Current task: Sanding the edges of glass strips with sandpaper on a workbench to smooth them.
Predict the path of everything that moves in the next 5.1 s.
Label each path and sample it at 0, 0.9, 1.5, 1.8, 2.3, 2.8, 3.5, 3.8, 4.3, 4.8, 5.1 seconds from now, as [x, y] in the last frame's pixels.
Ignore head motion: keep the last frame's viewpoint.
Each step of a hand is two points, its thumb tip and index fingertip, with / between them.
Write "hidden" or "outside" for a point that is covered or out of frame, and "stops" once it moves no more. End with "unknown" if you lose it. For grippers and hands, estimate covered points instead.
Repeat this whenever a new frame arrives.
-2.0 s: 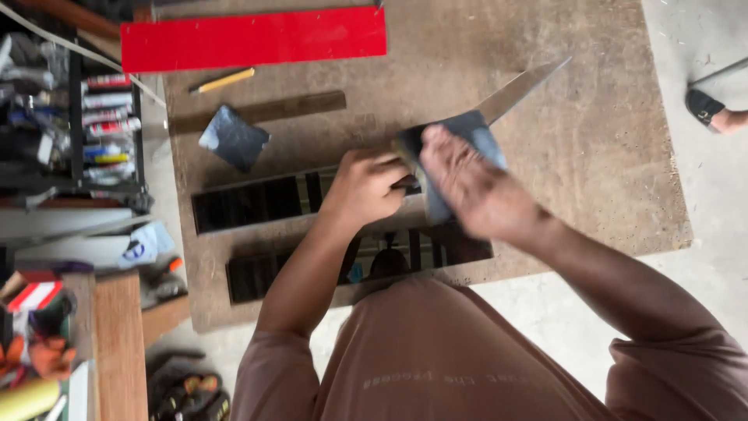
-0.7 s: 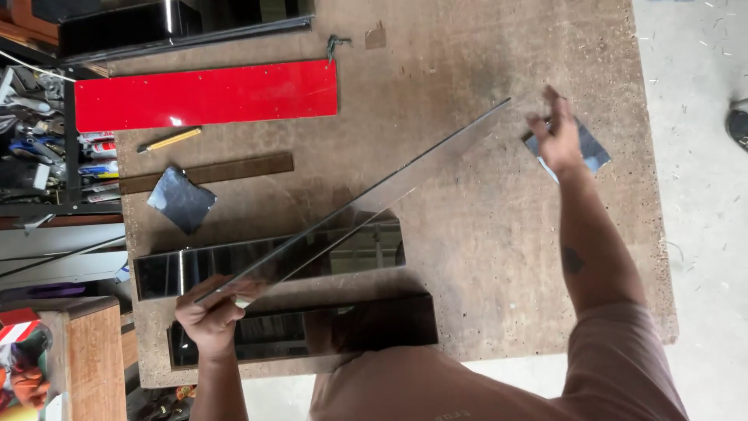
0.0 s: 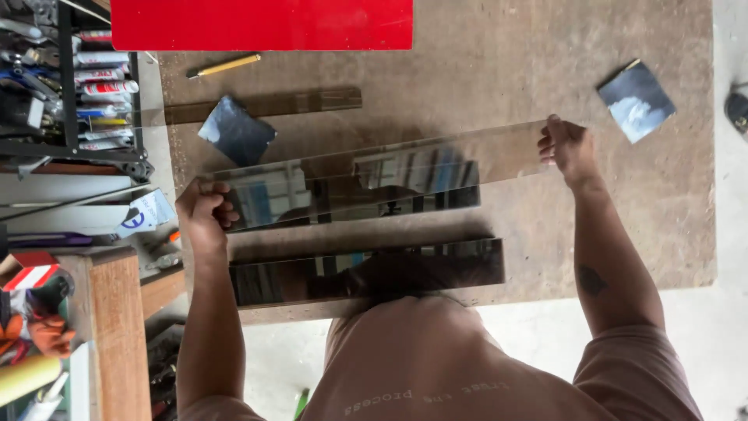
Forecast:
tinted glass strip: [386, 178] [319, 209] [337, 206] [335, 204] [331, 204] [338, 205] [341, 207] [338, 213] stops
tinted glass strip: [367, 272] [367, 272] [367, 272] [367, 272] [367, 272] [367, 272] [367, 272] [367, 272] [378, 274] [408, 285] [415, 295]
left hand: [222, 199]/[227, 190] [174, 194]/[159, 168] [271, 240]/[298, 191] [272, 236]/[296, 191] [174, 192]/[195, 194] [203, 198]/[199, 185] [232, 242]/[245, 191] [228, 254]/[197, 214] [241, 274]/[210, 262] [267, 318]/[268, 315] [264, 322]/[265, 320]
right hand: [550, 116]/[540, 134] [464, 176]/[494, 165] [429, 223]/[405, 169] [430, 223]/[404, 167] [472, 171]/[489, 172] [464, 175]/[481, 178] [451, 221]/[423, 166] [476, 235]/[518, 184] [490, 266]/[508, 244] [534, 248]/[524, 271] [552, 261]/[535, 273]

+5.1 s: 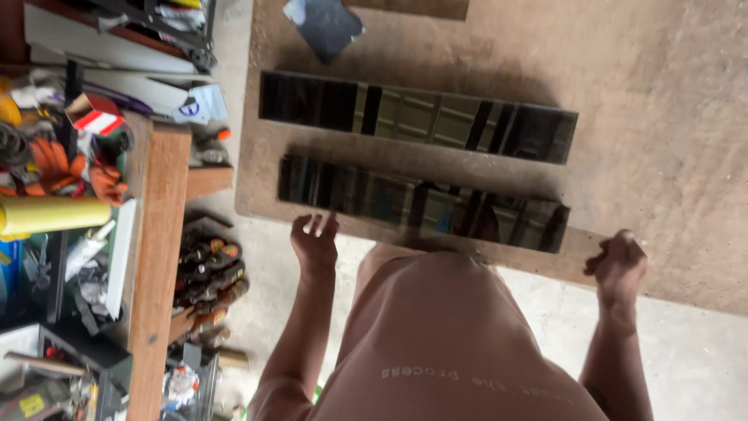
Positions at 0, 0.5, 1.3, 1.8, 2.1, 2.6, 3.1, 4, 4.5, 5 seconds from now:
tinted glass strip: [462, 234] [449, 239] [465, 253] [479, 252] [480, 250] [506, 230] [603, 162] [654, 173] [650, 179] [670, 188]
left hand: [306, 218]/[307, 217] [303, 191]/[289, 170] [349, 180]/[353, 168] [355, 183]/[362, 170] [357, 185]/[366, 175] [379, 155]/[374, 156] [472, 117]/[466, 114] [549, 144]/[550, 137] [558, 142]/[546, 71] [508, 171]/[538, 172]
right hand: [623, 239]/[597, 247] [639, 269]/[605, 287] [617, 270]/[599, 290] [632, 267]/[600, 290] [631, 265]/[600, 287] [710, 248]/[661, 268] outside/[742, 171] [662, 186]/[659, 175] [669, 189]/[672, 189] [672, 188]/[677, 189]

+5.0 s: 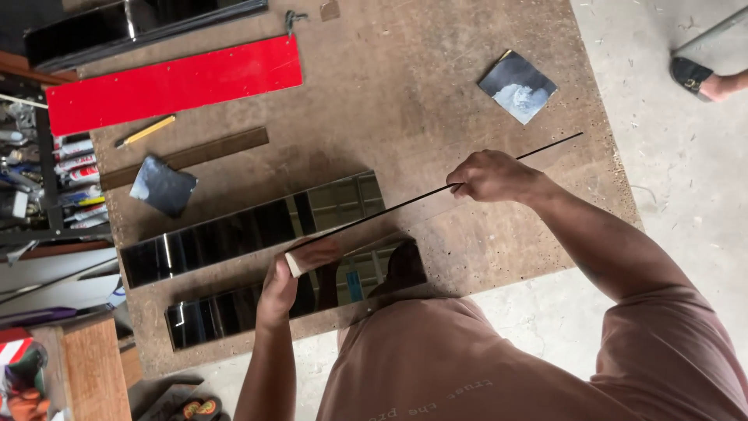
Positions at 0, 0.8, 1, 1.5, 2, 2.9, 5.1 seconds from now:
tinted glass strip: [435, 205] [426, 210] [428, 206] [415, 206] [417, 209] [419, 207] [413, 183]
dark sandpaper sheet with pale worn patch: [517, 87] [501, 92] [509, 89] [508, 85] [382, 229] [395, 217] [588, 131]
left hand: [273, 264]/[330, 240] [305, 244]/[329, 242] [314, 230]/[338, 228] [309, 248]/[322, 241] [321, 253]/[326, 267] [330, 237]/[334, 245] [282, 226]/[282, 233]
right hand: [457, 197]/[462, 195] [486, 103]/[513, 54] [499, 105]/[520, 55] [508, 104]/[511, 72] [384, 253]/[345, 214] [388, 235]/[359, 199] [585, 131]/[580, 121]

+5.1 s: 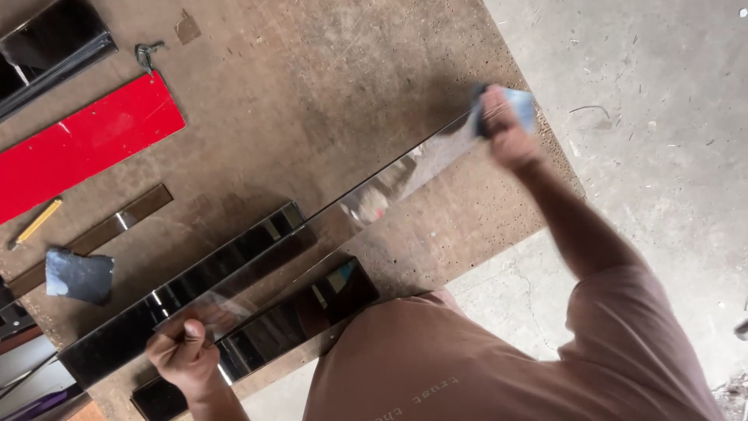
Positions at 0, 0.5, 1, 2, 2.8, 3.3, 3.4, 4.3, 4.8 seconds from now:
tinted glass strip: [333, 222] [332, 241] [335, 241] [344, 256] [346, 255] [346, 249] [350, 254] [353, 339] [323, 390]
dark sandpaper sheet with pale worn patch: [504, 112] [462, 147] [510, 113] [517, 112] [510, 135] [513, 112] [504, 139] [383, 301] [323, 374]
left hand: [195, 328]/[203, 327] [198, 336]/[205, 334] [205, 338]/[204, 332] [222, 366]/[225, 344] [223, 372]/[224, 349] [225, 366]/[224, 343] [225, 368]/[224, 345] [241, 404]/[230, 349] [252, 405]/[185, 355]
right hand: [500, 113]/[492, 105] [471, 133]/[457, 126] [532, 130]/[513, 93] [513, 114]/[496, 98] [515, 141]/[499, 118] [527, 131]/[494, 104] [502, 157]/[477, 145] [376, 319]/[342, 294] [328, 385]/[285, 365]

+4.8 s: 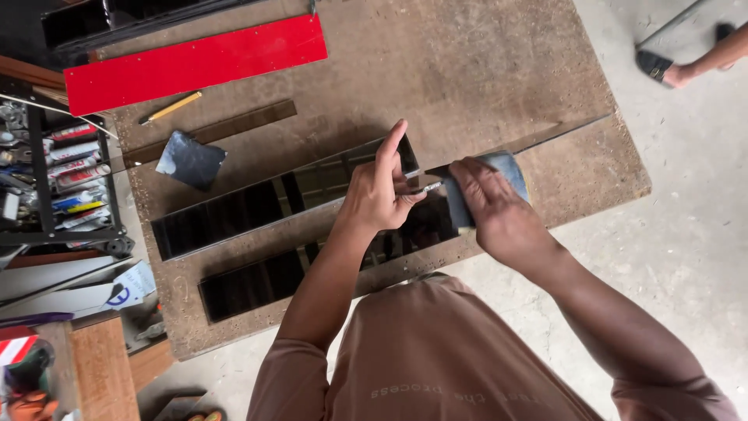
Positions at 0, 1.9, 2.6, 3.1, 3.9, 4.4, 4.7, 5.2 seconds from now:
tinted glass strip: [520, 154] [485, 115] [491, 112] [483, 132] [461, 154] [467, 147] [467, 150] [460, 153]
dark sandpaper sheet with pale worn patch: [480, 189] [437, 137] [452, 142] [528, 129] [648, 94] [447, 224] [438, 221] [450, 220]
left hand: [429, 188]/[400, 120] [400, 128]/[382, 155] [376, 156]/[364, 172] [369, 175]/[355, 180] [349, 179]/[343, 194] [349, 190]/[350, 208] [358, 197]/[368, 218] [366, 226]/[406, 206]
right hand: [477, 207]/[449, 176] [441, 152]/[402, 118] [447, 156]/[431, 122] [541, 118]/[539, 101] [647, 122]/[633, 80] [459, 205]/[433, 208] [440, 197]/[422, 204] [452, 198]/[440, 205]

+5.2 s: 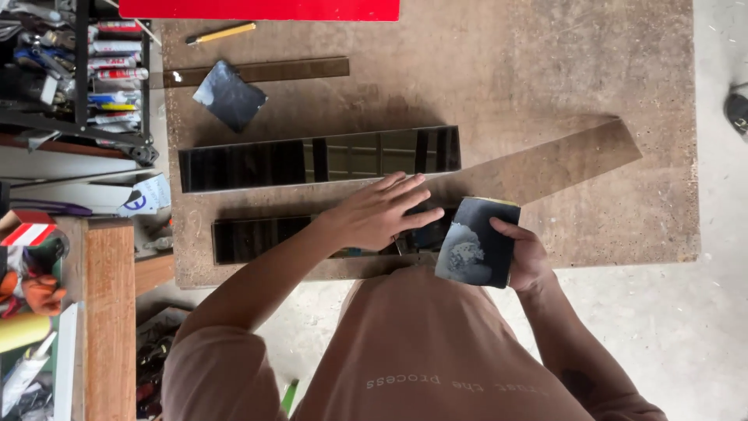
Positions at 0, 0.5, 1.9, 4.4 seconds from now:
tinted glass strip: [514, 179] [545, 140] [552, 117] [472, 160]
dark sandpaper sheet with pale worn patch: [478, 241] [604, 240] [502, 145] [693, 63]
left hand: [392, 223]/[439, 217] [423, 185]/[446, 163] [416, 184]/[425, 154] [354, 188]/[360, 188]
right hand: [487, 220]/[472, 222] [611, 244]/[617, 213] [499, 157]/[486, 117] [697, 89]/[685, 60]

